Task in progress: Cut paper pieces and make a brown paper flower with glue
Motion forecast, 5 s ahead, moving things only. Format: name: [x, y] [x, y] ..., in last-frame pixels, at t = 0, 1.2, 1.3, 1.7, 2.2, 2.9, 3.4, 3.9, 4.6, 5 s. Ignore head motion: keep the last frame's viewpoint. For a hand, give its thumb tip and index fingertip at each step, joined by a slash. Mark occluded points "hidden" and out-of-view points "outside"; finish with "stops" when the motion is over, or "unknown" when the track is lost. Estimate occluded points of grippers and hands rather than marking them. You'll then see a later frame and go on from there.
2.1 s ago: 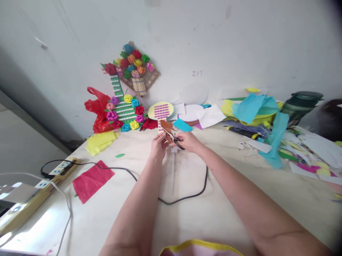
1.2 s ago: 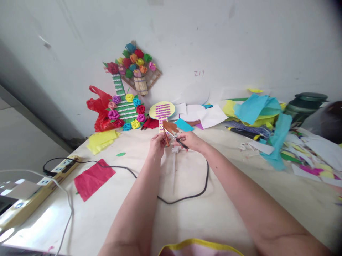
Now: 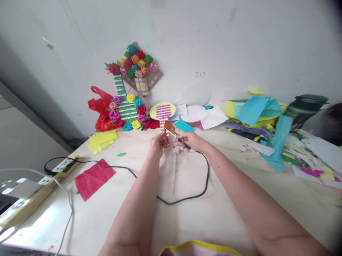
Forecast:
black-handled scissors: [178, 139] hidden hidden [176, 138] [176, 138] [177, 139] [176, 138] [179, 137] [180, 136] [182, 132]
brown paper sheet: [169, 127] [173, 127] [172, 127] [171, 127] [172, 127] [173, 128] [173, 129] [174, 130] [175, 129] [176, 127]

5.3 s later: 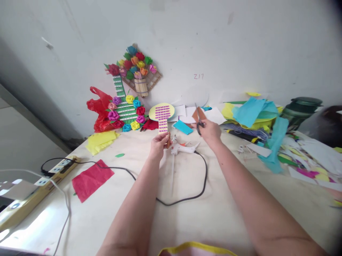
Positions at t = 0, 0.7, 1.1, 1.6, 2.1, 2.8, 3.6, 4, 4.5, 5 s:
black-handled scissors: [199, 122] [213, 143] stops
brown paper sheet: [199, 115] [215, 133] stops
small brown paper cutout: [169, 142] [173, 141] [172, 144] [172, 137] [171, 135] [172, 141] [176, 138] [177, 138] [176, 136] [174, 136]
left hand: [170, 136]/[169, 134] [174, 139]/[171, 135] [175, 141]/[175, 137] [167, 136]/[168, 138] [167, 134]/[169, 137] [172, 136]/[174, 140] [177, 140]/[177, 141] [178, 139]/[178, 139] [177, 138]/[178, 136] [175, 136]/[175, 137]
right hand: [194, 124]/[198, 124] [194, 133]/[195, 136] [175, 139]/[176, 141] [176, 135]/[177, 136] [176, 137]/[177, 138] [177, 133]/[179, 139] [177, 134]/[180, 137] [179, 133]/[179, 138] [213, 146]/[215, 140] [214, 145]/[213, 142]

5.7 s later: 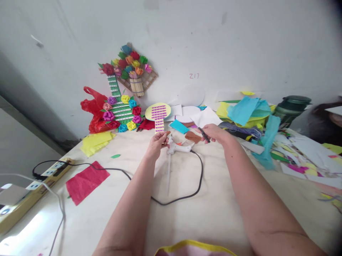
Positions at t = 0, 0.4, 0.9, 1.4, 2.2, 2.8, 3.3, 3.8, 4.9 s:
black-handled scissors: [204, 134] [186, 138] [178, 141] [178, 141] [177, 141] [178, 141] [177, 141] [177, 142] [203, 134]
right hand: [194, 130]/[200, 135] [180, 141]/[185, 143] [174, 143]/[177, 145] [174, 143]/[177, 145] [174, 144]/[177, 146] [173, 144]/[177, 146] [173, 144]/[176, 146] [172, 146]/[178, 147] [200, 138]/[205, 138]

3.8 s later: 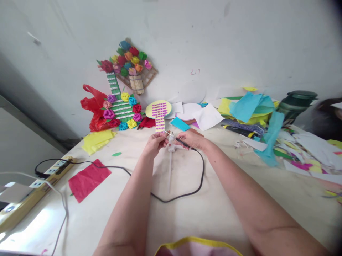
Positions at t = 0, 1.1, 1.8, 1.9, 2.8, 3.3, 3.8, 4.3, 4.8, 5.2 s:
black-handled scissors: [178, 139] [204, 131] [209, 141] stops
small brown paper cutout: [166, 137] [166, 136] [166, 138] [165, 138] [169, 145] [161, 144] [153, 141] [155, 143] stops
left hand: [168, 136]/[169, 135] [167, 135]/[168, 134] [165, 134]/[166, 132] [167, 134]/[167, 130] [173, 142]/[171, 139] [165, 139]/[163, 142] [152, 137]/[150, 139] [154, 141]/[150, 140] [154, 145]/[152, 144] [153, 145]/[152, 143]
right hand: [173, 143]/[179, 145] [201, 136]/[207, 135] [208, 139]/[210, 134] [200, 134]/[201, 130] [172, 139]/[174, 142] [170, 136]/[169, 139] [172, 136]/[173, 140] stops

